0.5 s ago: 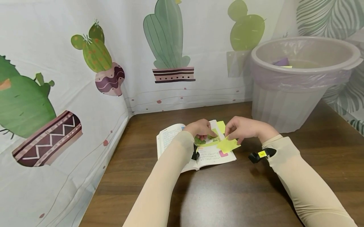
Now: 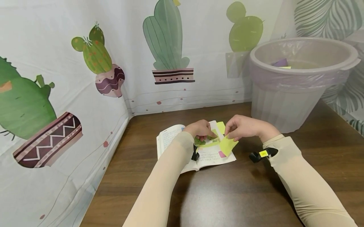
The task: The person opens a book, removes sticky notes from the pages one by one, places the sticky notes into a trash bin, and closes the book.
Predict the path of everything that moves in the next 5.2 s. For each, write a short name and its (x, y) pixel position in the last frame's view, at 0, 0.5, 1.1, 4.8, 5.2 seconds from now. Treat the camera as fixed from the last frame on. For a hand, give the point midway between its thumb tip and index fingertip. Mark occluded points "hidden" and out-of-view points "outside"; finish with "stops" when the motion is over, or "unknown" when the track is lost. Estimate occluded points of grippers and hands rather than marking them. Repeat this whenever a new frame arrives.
yellow sticky note: (228, 146) (232, 135) (239, 108) hidden hidden
right hand: (223, 138) (223, 125) (232, 97) unknown

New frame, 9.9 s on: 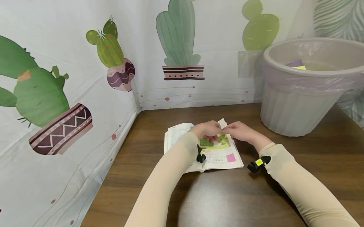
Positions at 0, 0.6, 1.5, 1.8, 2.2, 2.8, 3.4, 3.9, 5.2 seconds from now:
open illustrated textbook: (201, 148) (199, 148) (197, 148) (197, 148) (196, 149) (196, 147) stops
left hand: (218, 133) (210, 128) (182, 133) (179, 133) (179, 133) (179, 133) (178, 132) (177, 132) (178, 128)
right hand: (218, 130) (217, 132) (214, 132) (213, 132) (212, 131) (207, 129) (199, 132) (190, 130) (178, 125)

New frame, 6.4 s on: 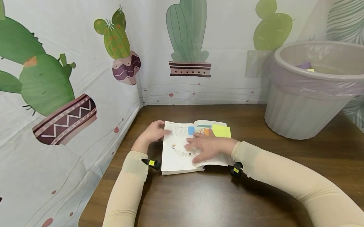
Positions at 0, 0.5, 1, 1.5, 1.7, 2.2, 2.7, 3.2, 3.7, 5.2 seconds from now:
yellow sticky note: (222, 131) (222, 131) (222, 131) (222, 131) (222, 131) (222, 131) (222, 131) (222, 131) (222, 131) (239, 128)
left hand: (165, 128) (165, 132) (165, 131) (168, 133) (173, 133) (193, 133) (206, 130) (212, 129) stops
right hand: (184, 153) (186, 155) (188, 154) (197, 153) (200, 152) (206, 152) (211, 150) (216, 146) (227, 126) (232, 124)

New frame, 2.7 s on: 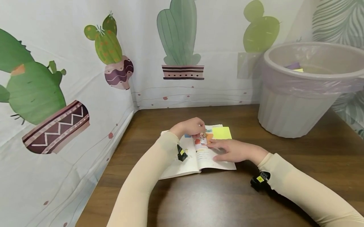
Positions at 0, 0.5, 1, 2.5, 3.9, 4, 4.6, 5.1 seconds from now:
yellow sticky note: (222, 133) (222, 133) (222, 133) (227, 130) (228, 132) (228, 133) (230, 134) (231, 134)
left hand: (201, 132) (207, 131) (210, 132) stops
right hand: (206, 152) (211, 147) (221, 127) (226, 124) (224, 128) (224, 129) (225, 131) (225, 132)

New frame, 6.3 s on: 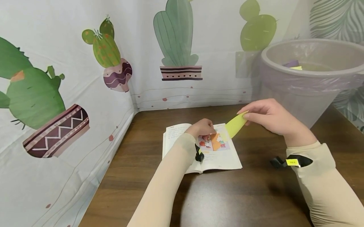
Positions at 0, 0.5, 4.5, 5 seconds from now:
yellow sticky note: (236, 124) (248, 110) hidden hidden
right hand: (236, 116) (254, 106) unknown

